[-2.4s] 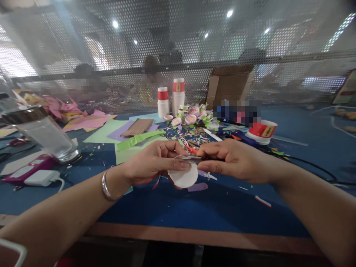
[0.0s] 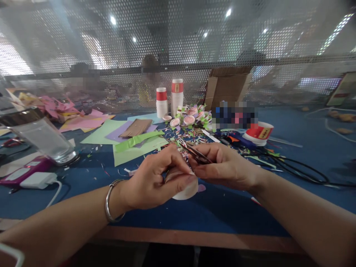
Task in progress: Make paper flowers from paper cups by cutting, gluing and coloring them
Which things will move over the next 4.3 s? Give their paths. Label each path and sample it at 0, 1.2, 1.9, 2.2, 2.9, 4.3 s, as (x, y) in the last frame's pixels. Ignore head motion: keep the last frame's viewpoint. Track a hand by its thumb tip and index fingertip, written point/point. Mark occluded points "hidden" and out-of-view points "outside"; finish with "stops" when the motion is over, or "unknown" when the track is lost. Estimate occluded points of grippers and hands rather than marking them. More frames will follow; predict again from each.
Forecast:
small metal scissors: (196, 154) (189, 146) (189, 145) (190, 146) (191, 150) (188, 146)
white paper disc: (183, 184) (176, 156) (180, 160) (181, 161) (183, 165) (182, 159)
shallow paper cup bottom: (183, 186) (176, 158) hidden hidden hidden hidden
left hand: (192, 178)/(188, 177) (182, 145)/(173, 145) (185, 147)/(175, 146) (185, 150)/(176, 148) (184, 155)/(176, 153) (189, 147)/(168, 143)
right hand: (193, 173)/(195, 170) (188, 150)/(196, 163) (190, 151)/(203, 166) (191, 151)/(204, 167) (191, 155)/(203, 167) (187, 151)/(203, 163)

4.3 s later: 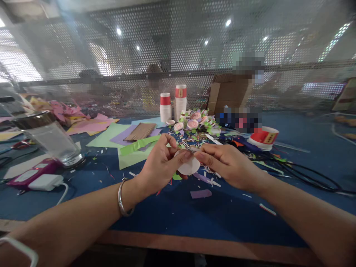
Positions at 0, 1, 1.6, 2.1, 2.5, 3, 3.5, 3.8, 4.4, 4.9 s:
white paper disc: (188, 162) (186, 162) (186, 164) (184, 162) (184, 160) (185, 160) (183, 162) (183, 161) (185, 161) (181, 159)
left hand: (196, 150)/(174, 147) (194, 151)/(176, 145) (195, 152)/(175, 148) (191, 148)/(174, 149) (193, 148)/(177, 149) (193, 148)/(180, 150) stops
right hand: (193, 154)/(209, 167) (192, 155)/(201, 165) (192, 156)/(203, 168) (191, 157)/(201, 167) (191, 156)/(201, 166) (191, 155)/(208, 167) (190, 157)/(206, 168) (190, 158)/(205, 169) (193, 152)/(207, 169) (190, 153)/(196, 162)

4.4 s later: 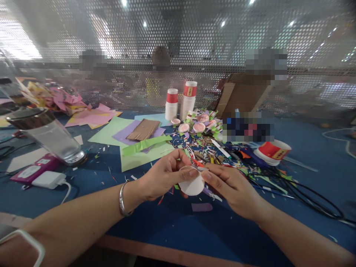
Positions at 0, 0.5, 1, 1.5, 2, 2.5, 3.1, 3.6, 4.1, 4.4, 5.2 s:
small metal scissors: (200, 168) (203, 168) (201, 173) (200, 181) (205, 182) (206, 187) (229, 164) (209, 167) (209, 164) (203, 173) (206, 168)
white paper disc: (191, 181) (187, 176) (184, 180) (184, 188) (185, 180) (183, 180) (175, 188) (180, 172) (182, 170) (185, 177) (185, 173)
shallow paper cup bottom: hidden (186, 177) (184, 183) (184, 192) (185, 184) (183, 184) (175, 190) (180, 173) (182, 171) (183, 172) (185, 174)
left hand: (200, 171)/(187, 165) (198, 169)/(186, 164) (194, 171)/(187, 171) (197, 188)/(194, 182) (197, 175)/(190, 172) (196, 177)/(191, 176) (193, 179)/(188, 180) (189, 163)/(184, 162) (188, 163)/(182, 161) (190, 171)/(186, 168) (191, 162)/(184, 163)
right hand: (201, 173)/(212, 189) (197, 172)/(202, 178) (196, 175)/(196, 179) (198, 189)/(199, 191) (201, 185)/(206, 189) (196, 190)/(203, 195) (220, 163)/(224, 170) (201, 170)/(210, 179) (202, 168)/(203, 171) (196, 178)/(197, 181) (199, 171)/(201, 174)

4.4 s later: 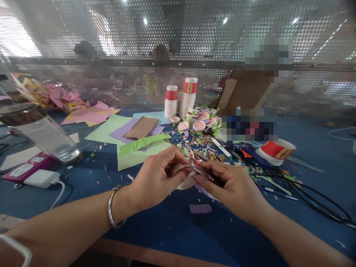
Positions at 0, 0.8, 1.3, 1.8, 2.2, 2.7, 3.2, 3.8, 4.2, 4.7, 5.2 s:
white paper disc: (184, 177) (183, 173) (181, 171) (182, 174) (183, 177) (186, 178) (189, 179) (190, 184) stops
left hand: (188, 171)/(185, 168) (189, 161)/(182, 162) (188, 158)/(183, 160) (190, 161)/(183, 163) (192, 162)/(183, 164) (193, 166)/(184, 165) (191, 171)/(189, 171) (196, 171)/(185, 167) (196, 176)/(189, 173) (199, 175)/(181, 168) (200, 175)/(180, 164)
right hand: (195, 178)/(196, 182) (198, 172)/(200, 175) (200, 174)/(205, 181) (201, 174)/(205, 184) (202, 176)/(209, 187) (203, 173)/(216, 193) (201, 177)/(210, 189) (204, 177)/(221, 195) (208, 175)/(221, 196) (203, 179)/(212, 192) (203, 177)/(219, 193)

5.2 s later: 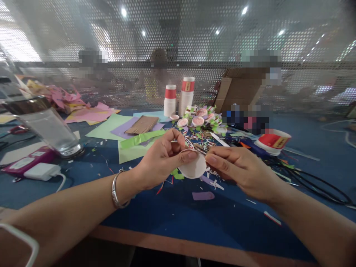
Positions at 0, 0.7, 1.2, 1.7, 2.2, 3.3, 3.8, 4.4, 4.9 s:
small metal scissors: (204, 151) (200, 153) (200, 152) (207, 150) (207, 152) (210, 147) (208, 147) (205, 153) (206, 153)
white paper disc: (192, 164) (191, 165) (191, 165) (187, 154) (187, 160) (190, 152) (183, 150) (187, 152) (189, 155)
left hand: (201, 152)/(181, 146) (202, 156)/(185, 146) (202, 155)/(185, 147) (194, 149)/(189, 140) (198, 157)/(194, 150) (194, 147)/(194, 143) (192, 151)/(189, 146) (188, 156)/(192, 148) (198, 159)/(194, 148)
right hand: (204, 155)/(220, 172) (199, 159)/(210, 174) (199, 158)/(215, 174) (209, 144)/(210, 157) (197, 157)/(200, 162) (206, 147)/(207, 159) (202, 149)/(205, 160) (200, 159)/(206, 164) (202, 158)/(212, 167)

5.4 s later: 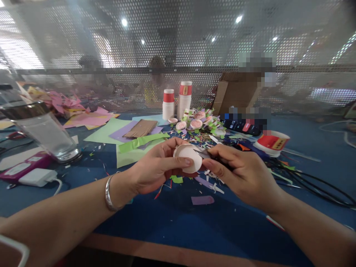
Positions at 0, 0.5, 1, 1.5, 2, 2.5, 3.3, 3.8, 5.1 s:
small metal scissors: (205, 155) (205, 154) (204, 153) (205, 153) (202, 154) (203, 154) (203, 157) (205, 153) (213, 154)
white paper disc: (189, 159) (188, 160) (188, 160) (188, 159) (186, 160) (187, 161) (191, 172) (185, 168) (185, 159)
shallow paper cup bottom: (187, 156) (186, 158) (187, 158) (186, 158) (185, 159) (186, 160) (190, 170) (184, 168) (199, 161)
left hand: (196, 161)/(188, 151) (196, 162)/(186, 152) (195, 162)/(187, 153) (195, 162)/(186, 153) (195, 164)/(190, 155) (195, 164)/(189, 156) (200, 172)/(190, 161) (192, 166)/(187, 156) (184, 146)/(193, 149)
right hand: (202, 162)/(213, 171) (202, 160)/(211, 171) (203, 160)/(215, 173) (203, 159)/(215, 173) (200, 161)/(208, 172) (201, 157)/(211, 173) (195, 162)/(202, 169) (200, 155)/(199, 160) (201, 156)/(210, 164)

